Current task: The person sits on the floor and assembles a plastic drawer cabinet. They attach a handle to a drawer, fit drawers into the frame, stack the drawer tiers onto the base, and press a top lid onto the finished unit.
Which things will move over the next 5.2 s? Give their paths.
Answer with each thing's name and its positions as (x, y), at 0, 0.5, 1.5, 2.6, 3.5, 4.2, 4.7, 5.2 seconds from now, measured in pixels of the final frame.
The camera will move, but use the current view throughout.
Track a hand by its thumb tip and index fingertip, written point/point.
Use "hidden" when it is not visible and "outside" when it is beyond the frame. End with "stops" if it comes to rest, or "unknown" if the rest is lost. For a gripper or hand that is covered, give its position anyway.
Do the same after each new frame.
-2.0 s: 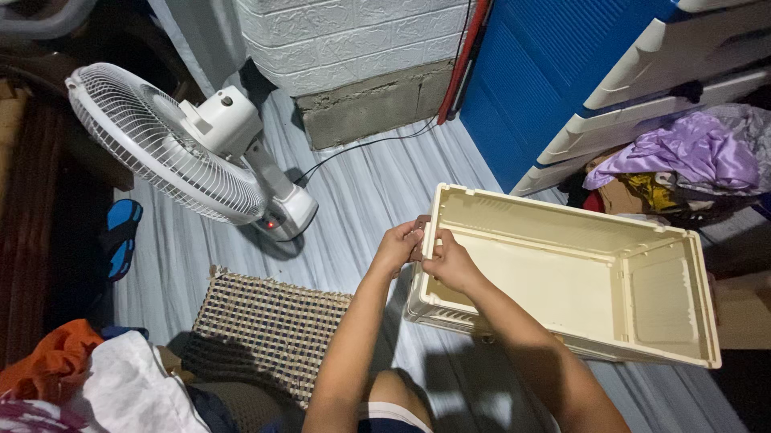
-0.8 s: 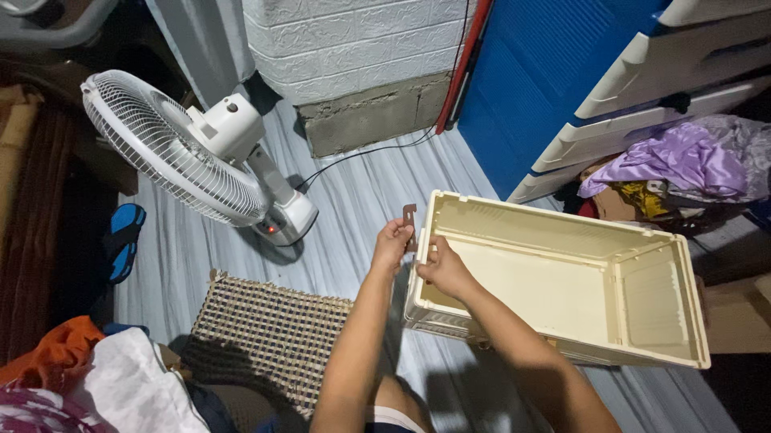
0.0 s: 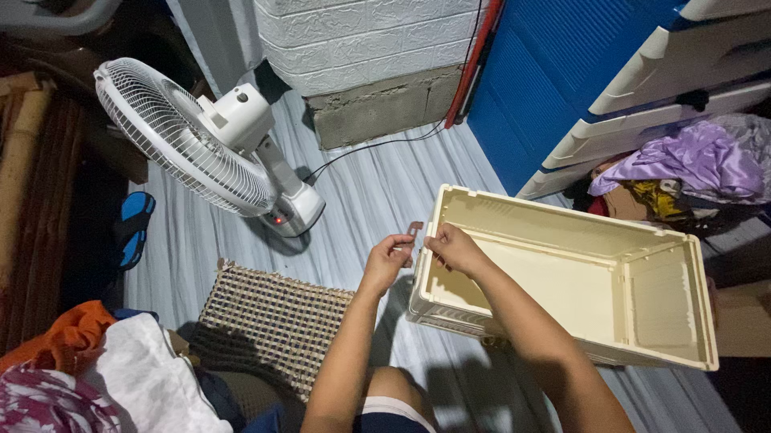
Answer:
brown plastic latch handle: (412, 241) (419, 238) (424, 234) (425, 234) (425, 231) (426, 228) (422, 233) (412, 237)
left hand: (410, 248)/(412, 240) (420, 246)/(416, 248) (423, 229)/(424, 232) (420, 223)/(423, 229) (420, 216)/(421, 225) (426, 215)/(423, 225) (417, 225)/(420, 235) (393, 231)/(410, 228)
right hand: (426, 241)/(436, 246) (430, 236)/(431, 249) (430, 245)/(426, 252) (427, 249)/(424, 251) (425, 248)/(423, 251) (426, 248)/(420, 250) (422, 245)/(419, 250) (441, 244)/(452, 240)

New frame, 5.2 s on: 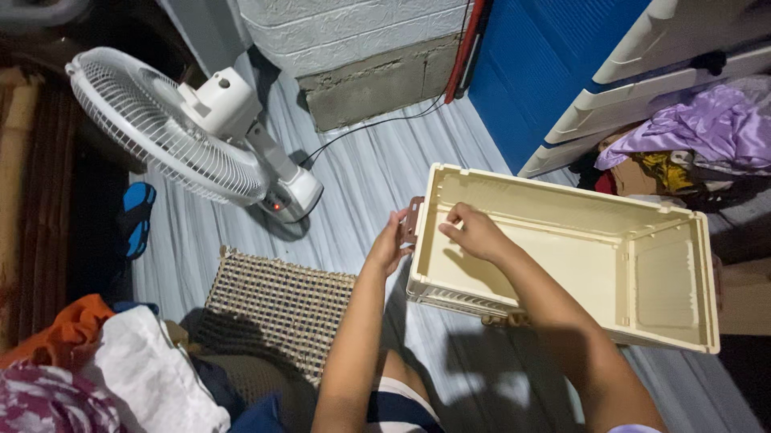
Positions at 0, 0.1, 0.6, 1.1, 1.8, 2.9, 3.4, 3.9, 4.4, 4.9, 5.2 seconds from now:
cream two-tier plastic cabinet section: (559, 259) (559, 259) (554, 262) (559, 257) (557, 262) (538, 291) (487, 280) (454, 246) (453, 232) (464, 235) (455, 223)
brown plastic latch handle: (412, 220) (416, 222) (431, 216) (432, 217) (431, 220) hidden hidden hidden hidden hidden hidden
left hand: (392, 214)/(410, 211) (387, 216)/(407, 216) (395, 230)/(412, 231) (404, 241)/(416, 250) (418, 248)/(428, 257) (459, 240)/(443, 205) (579, 366)/(579, 343) (526, 324)/(520, 310) (507, 302)/(493, 290) (519, 304)/(514, 287) (419, 268)/(407, 241)
right hand: (441, 228)/(452, 223) (444, 229)/(454, 216) (422, 248)/(416, 245) (429, 242)/(418, 240) (426, 240)/(421, 240) (550, 263)/(547, 252) (628, 304)/(624, 298) (551, 283)/(577, 262) (538, 271)/(528, 271) (536, 280)/(532, 276) (556, 276)/(556, 251)

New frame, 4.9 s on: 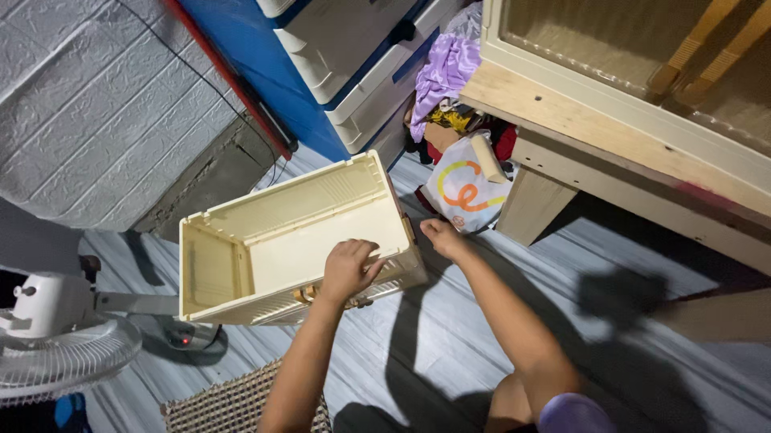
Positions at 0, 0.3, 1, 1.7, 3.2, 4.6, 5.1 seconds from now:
cream two-tier plastic cabinet section: (299, 243) (305, 236) (314, 203) (291, 205) (286, 199) (290, 202) (288, 215)
left hand: (383, 260)/(373, 250) (312, 289)/(285, 276) (313, 241)/(293, 217) (361, 249)/(353, 233) (318, 280)/(339, 275) (339, 269)/(347, 267) (340, 269)/(314, 254)
right hand: (421, 226)/(421, 224) (414, 215)/(397, 198) (401, 234)/(398, 226) (406, 239)/(403, 221) (371, 258)/(348, 237) (352, 259)/(343, 241) (385, 252)/(382, 235)

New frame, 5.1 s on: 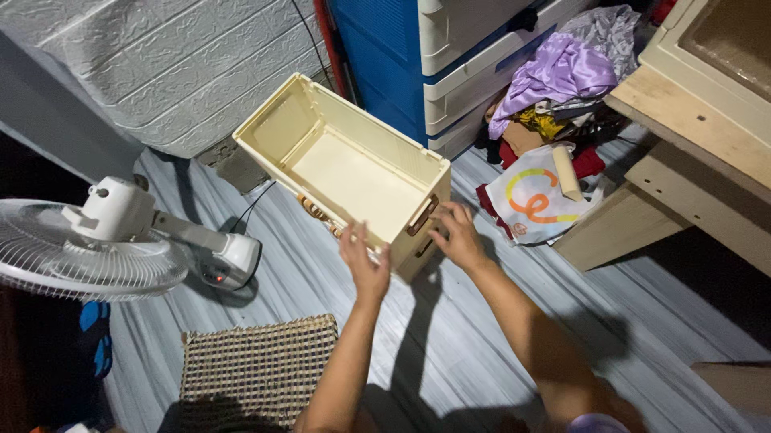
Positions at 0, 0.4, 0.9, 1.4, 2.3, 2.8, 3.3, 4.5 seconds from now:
cream two-tier plastic cabinet section: (347, 173) (349, 165) (365, 165) (376, 162) (374, 168) stops
left hand: (387, 241)/(364, 219) (412, 221)/(410, 198) (395, 247)/(399, 239) (355, 266)/(332, 244) (371, 277)/(391, 268) (374, 285)/(397, 272) (373, 288)/(393, 282) (370, 286)/(389, 279)
right hand: (431, 234)/(433, 216) (442, 238)/(444, 222) (452, 247)/(453, 233) (416, 275)/(406, 263) (421, 299)/(406, 291) (413, 298)/(410, 292) (423, 289)/(415, 282) (426, 284)/(412, 275)

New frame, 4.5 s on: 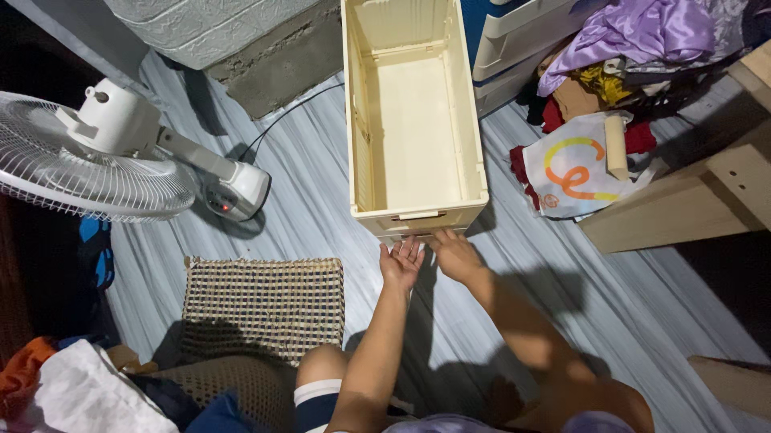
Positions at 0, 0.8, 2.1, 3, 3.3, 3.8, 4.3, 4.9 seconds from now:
cream two-tier plastic cabinet section: (413, 118) (413, 118) (415, 134) (446, 163) (440, 164) (441, 164) (433, 167) (437, 149)
left hand: (381, 244)/(401, 240) (379, 246)/(394, 245) (397, 232)/(385, 222) (560, 282)/(560, 235) (444, 210)/(453, 192) (384, 179)/(382, 177) (400, 201)/(397, 199) (494, 189)/(488, 107)
right hand: (441, 252)/(428, 240) (445, 252)/(437, 244) (465, 222)/(461, 211) (543, 198)/(539, 178) (491, 230)/(494, 206) (489, 223)/(482, 214) (518, 200)/(508, 196) (532, 174)/(545, 137)

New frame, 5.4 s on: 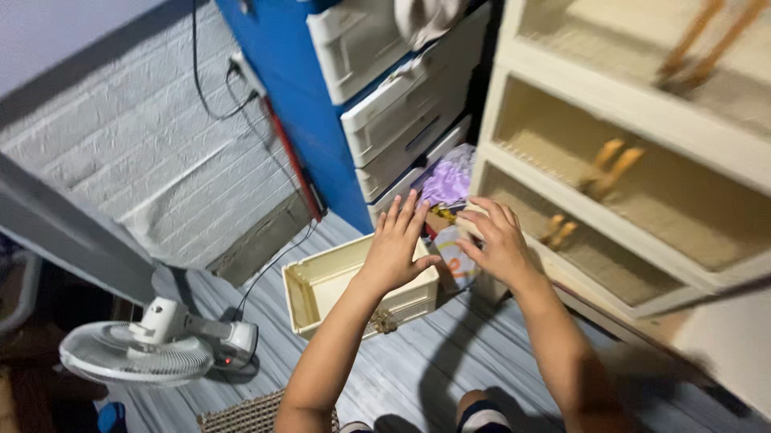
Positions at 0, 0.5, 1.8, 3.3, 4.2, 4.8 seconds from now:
left hand: (438, 261)/(425, 202) (579, 201)/(592, 105) (615, 1)/outside (680, 4)/outside (673, 158)/(731, 74) (478, 68)/(474, 55)
right hand: (458, 243)/(461, 216) (716, 150)/(749, 110) outside outside outside outside

